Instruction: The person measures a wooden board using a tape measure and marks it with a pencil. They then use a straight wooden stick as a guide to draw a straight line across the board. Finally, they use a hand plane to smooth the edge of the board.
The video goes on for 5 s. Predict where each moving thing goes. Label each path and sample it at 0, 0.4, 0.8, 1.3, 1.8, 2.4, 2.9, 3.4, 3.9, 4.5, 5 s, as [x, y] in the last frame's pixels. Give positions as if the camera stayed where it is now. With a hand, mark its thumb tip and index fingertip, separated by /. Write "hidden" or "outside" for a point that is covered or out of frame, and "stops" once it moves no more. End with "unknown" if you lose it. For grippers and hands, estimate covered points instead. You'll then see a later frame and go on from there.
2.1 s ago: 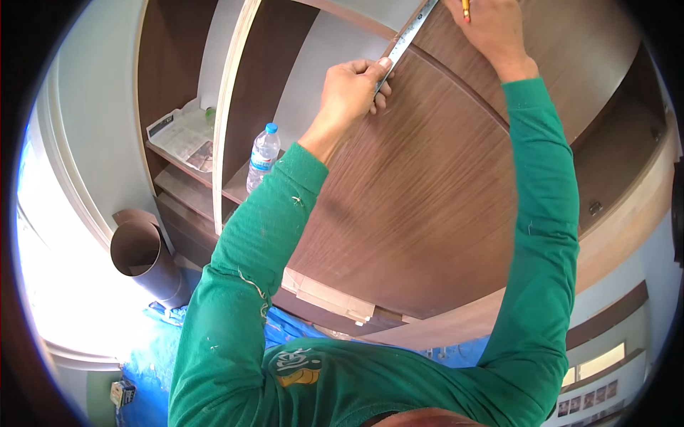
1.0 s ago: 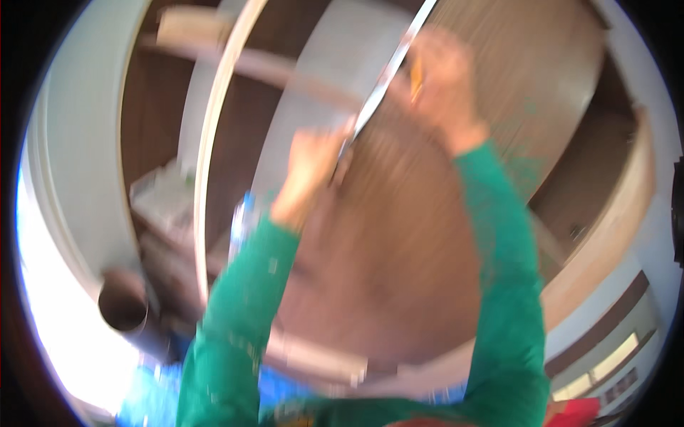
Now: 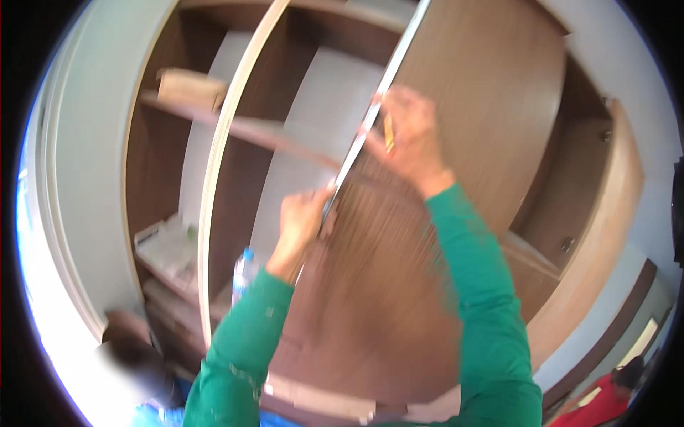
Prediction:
yellow and black tape measure: [354, 152] [352, 159] [349, 164] [346, 195] [451, 326] outside outside [568, 417] [571, 413] [579, 421] outside
yellow pencil: [388, 128] [393, 122] [395, 124] [424, 154] [430, 392] outside outside outside outside outside outside
left hand: [336, 184]/[333, 205] [340, 179]/[338, 201] [341, 178]/[338, 198] [340, 210]/[341, 215] [449, 335]/[440, 335] [525, 420]/[520, 422] [563, 424]/outside [580, 402]/[576, 406] [594, 396]/[591, 401] [597, 410]/[594, 414] outside
right hand: [365, 128]/[381, 98] [372, 123]/[377, 93] [371, 122]/[377, 92] [395, 135]/[413, 111] [413, 387]/[418, 369] outside outside outside outside outside outside

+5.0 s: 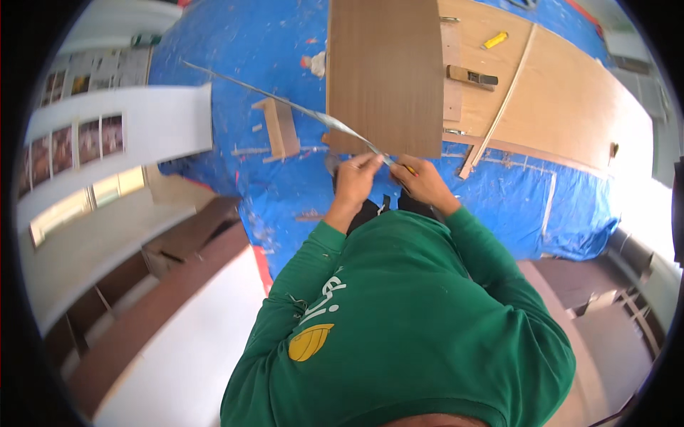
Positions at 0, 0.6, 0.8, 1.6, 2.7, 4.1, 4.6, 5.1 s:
yellow and black tape measure: [342, 128] [386, 179] [397, 173] [431, 106] [432, 100] [438, 107] [443, 112] [446, 115]
yellow pencil: [409, 169] hidden hidden hidden [428, 193] [435, 191] stops
left hand: [381, 158]/[384, 156] [377, 93]/[381, 94] [390, 104]/[395, 108] [420, 75]/[426, 59] [417, 76]/[423, 59] [418, 69]/[425, 53] [419, 67]/[425, 51] unknown
right hand: [395, 169]/[397, 174] [409, 277]/[407, 281] [410, 269]/[407, 274] [427, 194]/[423, 202] [427, 183]/[425, 189] [435, 181]/[433, 187] [440, 180]/[439, 186] [442, 180]/[439, 187]

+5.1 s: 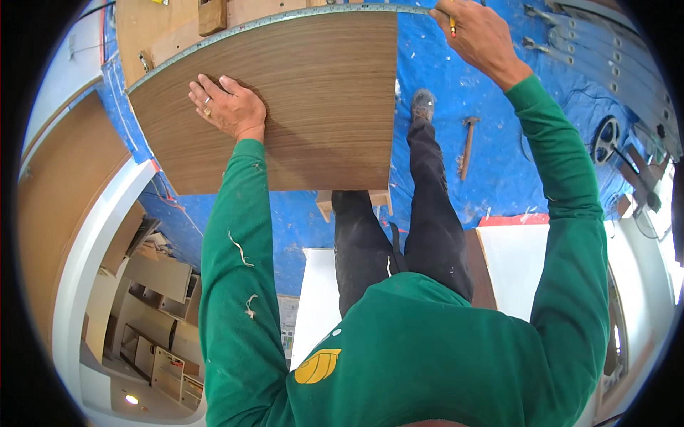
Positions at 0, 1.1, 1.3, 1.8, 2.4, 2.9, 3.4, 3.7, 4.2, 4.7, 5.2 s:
yellow and black tape measure: [299, 13] [327, 132] [320, 169] [301, 178] [292, 176] [307, 164] [310, 160] [308, 162] [308, 164] [317, 179] [325, 181]
yellow pencil: [452, 23] [455, 142] [459, 170] [460, 190] [443, 183] [429, 178] [426, 183] [425, 187] [425, 188] [423, 176] [425, 179]
right hand: [438, 14]/[452, 21] [438, 141]/[447, 139] [448, 173]/[453, 167] [448, 187]/[453, 186] [431, 191]/[434, 185] [418, 179]/[424, 176] [416, 177]/[425, 178] [415, 180]/[424, 181] [416, 180]/[425, 181] [417, 182]/[419, 178] [420, 185]/[422, 180]

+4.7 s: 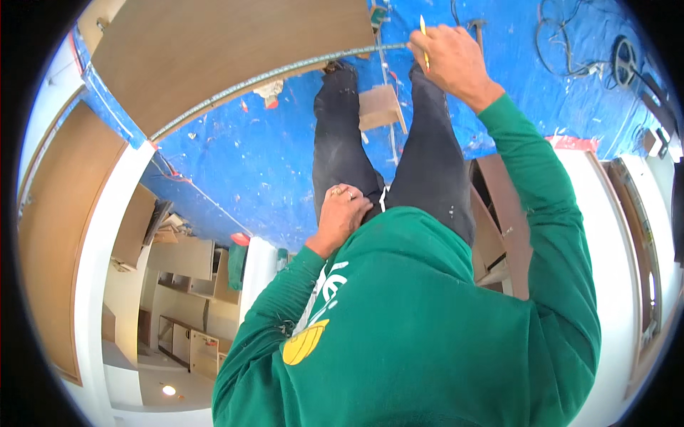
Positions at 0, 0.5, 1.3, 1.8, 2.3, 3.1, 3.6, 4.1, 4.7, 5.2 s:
yellow and black tape measure: [289, 67] [297, 64] [360, 45] [362, 39] [328, 37] [323, 47] [317, 41] stops
yellow pencil: [424, 43] [428, 42] [445, 44] [448, 44] [441, 36] [447, 59] [415, 45] stops
left hand: [372, 217]/[368, 207] [436, 215]/[427, 210] [339, 51]/[336, 42] [340, 41]/[339, 36] [404, 38]/[411, 20] [386, 30]/[397, 17] stops
right hand: [419, 51]/[421, 46] [423, 53]/[424, 44] [435, 42]/[434, 33] [435, 37]/[437, 33] [429, 35]/[437, 34] [426, 45]/[436, 35] [396, 48]/[392, 39] stops

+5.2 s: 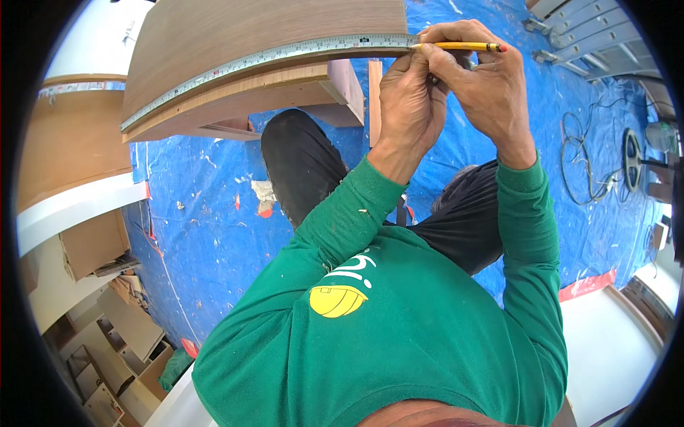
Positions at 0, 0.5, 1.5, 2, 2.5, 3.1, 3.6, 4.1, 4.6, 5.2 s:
yellow and black tape measure: [326, 45] [330, 43] [328, 49] [331, 153] [326, 174] [323, 171] [282, 180] [362, 254] [328, 248] [337, 204]
yellow pencil: [460, 46] [462, 47] [489, 46] [463, 51] [460, 51] [497, 70] [383, 194] [382, 239] [350, 234] [352, 203]
left hand: [417, 43]/[439, 37] [416, 44]/[437, 38] [419, 46]/[436, 38] [423, 175]/[436, 171] [403, 184]/[415, 179] [389, 179]/[401, 175] [325, 185]/[332, 174] [219, 207]/[223, 197] [257, 215]/[265, 201] [305, 199]/[331, 180]
right hand: [430, 50]/[426, 39] [430, 51]/[430, 40] [459, 45]/[452, 36] [426, 48]/[425, 45] [426, 47]/[422, 43] [460, 53]/[447, 43] [360, 216]/[365, 188] [361, 266]/[361, 239] [326, 260]/[325, 249] [331, 229]/[336, 193]

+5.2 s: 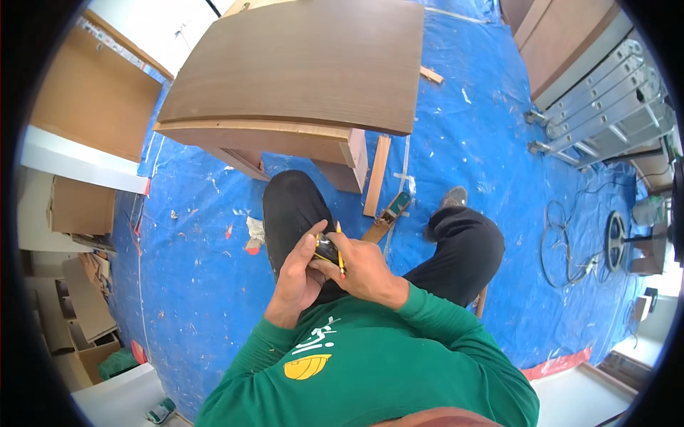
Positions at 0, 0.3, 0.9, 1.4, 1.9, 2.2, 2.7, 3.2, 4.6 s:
yellow and black tape measure: [326, 250] [256, 182] [212, 62] [215, 67] [211, 63] stops
yellow pencil: [340, 250] [377, 252] [463, 15] outside [482, 105] [444, 235] [431, 254] [463, 221] [410, 186]
long thin wooden stick: outside outside outside outside outside [295, 114] [301, 135] hidden [397, 130]
left hand: [301, 235]/[326, 227] [246, 170]/[262, 160] [224, 60]/[213, 46] [228, 62]/[210, 45] [227, 40]/[222, 35] [262, 46]/[272, 43] [225, 74]/[251, 56] unknown
right hand: [317, 268]/[328, 239] [355, 264]/[360, 241] [447, 10]/[455, 6] outside [463, 85]/[471, 75] [426, 217]/[437, 206] [413, 246]/[424, 234] [448, 196]/[445, 188] [386, 170]/[376, 183]

